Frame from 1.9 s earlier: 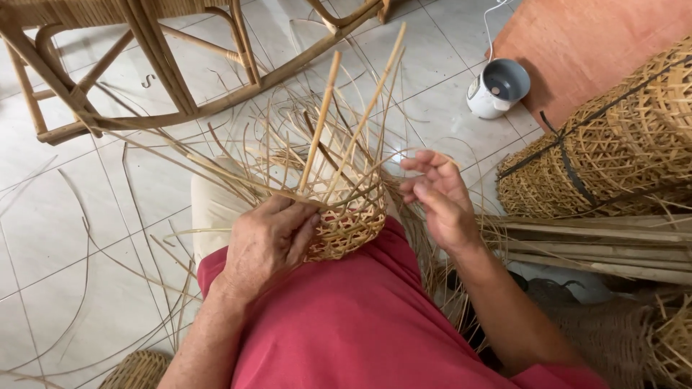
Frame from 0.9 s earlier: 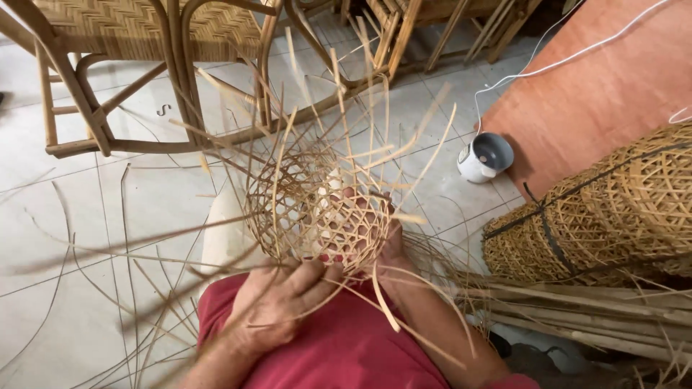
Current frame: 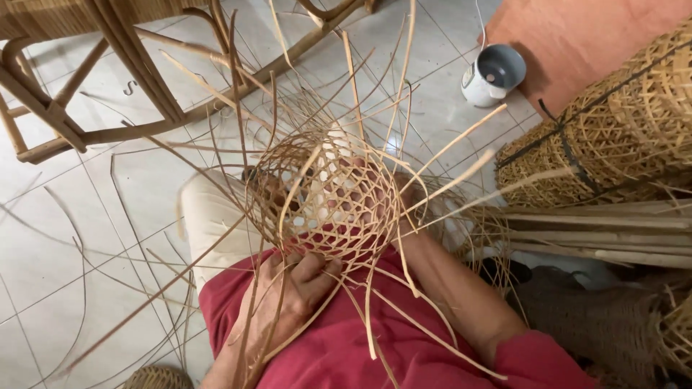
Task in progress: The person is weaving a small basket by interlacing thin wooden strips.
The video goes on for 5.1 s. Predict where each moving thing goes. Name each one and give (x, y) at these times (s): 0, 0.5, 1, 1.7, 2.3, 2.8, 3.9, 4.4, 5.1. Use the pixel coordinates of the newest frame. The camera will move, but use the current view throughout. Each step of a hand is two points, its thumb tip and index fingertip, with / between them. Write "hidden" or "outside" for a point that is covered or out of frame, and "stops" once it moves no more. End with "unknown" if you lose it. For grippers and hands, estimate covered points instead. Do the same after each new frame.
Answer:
small woven basket with loose strips: (324, 202) (322, 205) (315, 253) (311, 243) (324, 250) (328, 252) (325, 251) (320, 256) (325, 245)
left hand: (315, 279)/(336, 257) (324, 292)/(339, 263) (284, 225)/(294, 215) (301, 217)/(310, 208) (316, 226)/(324, 223) (316, 233)/(321, 232) (307, 233)/(320, 221) (311, 232)/(320, 225) (304, 227)/(312, 220)
right hand: (375, 178)/(351, 181) (374, 181)/(358, 191) (393, 253)/(387, 239) (339, 216)/(326, 200) (343, 220)/(321, 196) (305, 215)/(297, 204) (324, 193)/(320, 182) (325, 232)/(312, 211) (391, 207)/(393, 158)

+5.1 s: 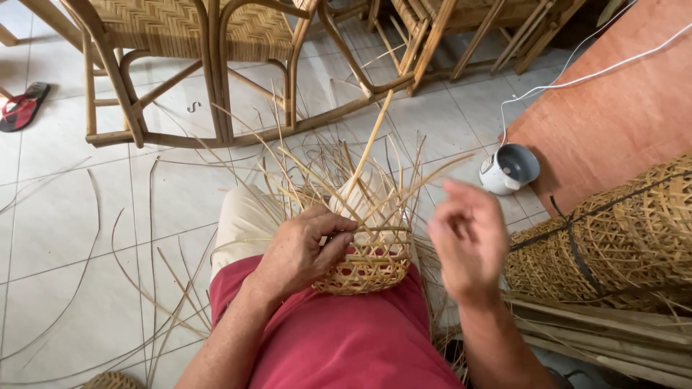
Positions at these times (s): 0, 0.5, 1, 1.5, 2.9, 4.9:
left hand: (349, 232)/(356, 229) (351, 236)/(355, 234) (357, 244)/(356, 242) (358, 241)/(360, 237) (351, 237)/(357, 233) (357, 238)/(359, 230)
right hand: (432, 224)/(444, 183) (376, 232)/(351, 214) (370, 229)/(356, 230) (372, 228)/(365, 225) (405, 249)/(403, 222) (306, 370)/(295, 340)

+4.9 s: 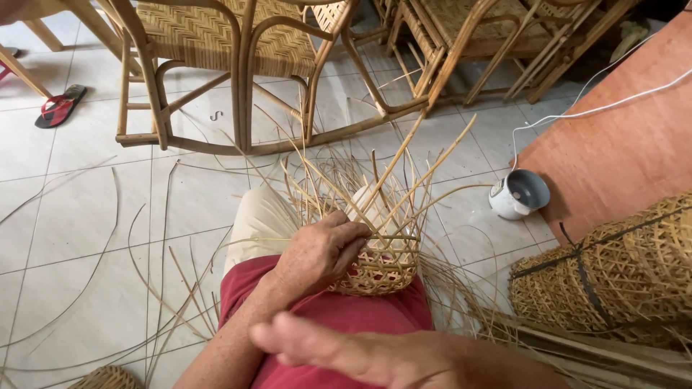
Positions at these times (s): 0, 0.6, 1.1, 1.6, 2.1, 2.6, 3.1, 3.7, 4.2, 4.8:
right hand: (309, 365)/(300, 336) (375, 252)/(372, 230) (379, 250)/(374, 226) (378, 249)/(381, 211) (386, 254)/(381, 232) (387, 261)/(381, 233) (407, 308)/(387, 250) (345, 298)/(324, 271) (388, 260)/(375, 238) (382, 251)/(376, 228)

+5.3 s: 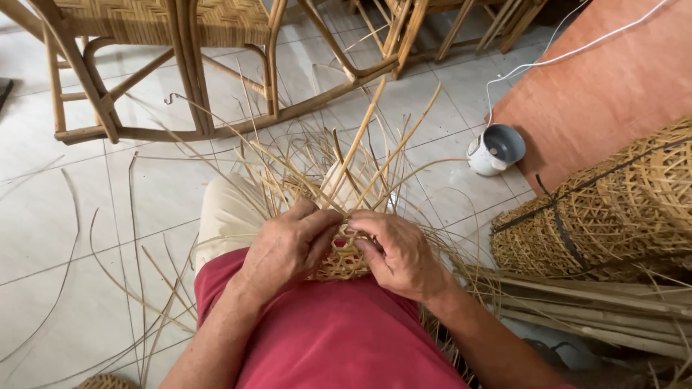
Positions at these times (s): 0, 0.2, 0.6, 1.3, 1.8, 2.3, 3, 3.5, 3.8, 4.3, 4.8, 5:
right hand: (358, 238)/(348, 219) (376, 238)/(371, 218) (360, 285)/(393, 208) (361, 281)/(389, 203) (351, 261)/(355, 207) (356, 256)/(357, 214) (357, 224)/(345, 210) (350, 219)/(339, 220) (354, 215)/(345, 218) (359, 219)/(345, 207) (353, 234)/(341, 220) (359, 244)/(354, 215)

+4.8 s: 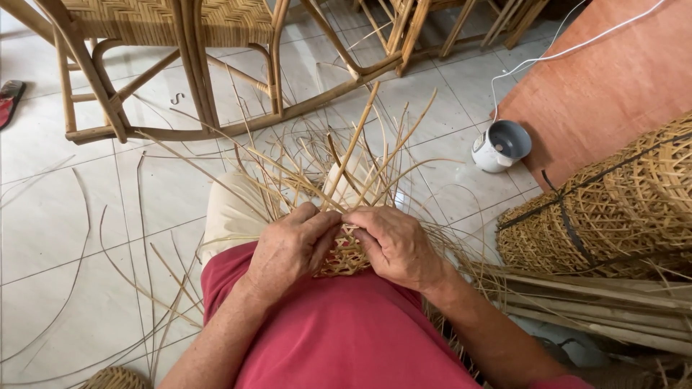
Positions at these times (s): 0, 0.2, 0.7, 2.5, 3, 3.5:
small woven basket with loose strips: (344, 239) (343, 239) (339, 240) (322, 235) stops
right hand: (354, 230)/(341, 216) (359, 240)/(354, 210) (341, 234)/(330, 212) (339, 230)/(326, 226) (340, 225)/(326, 225) (340, 231)/(331, 225)

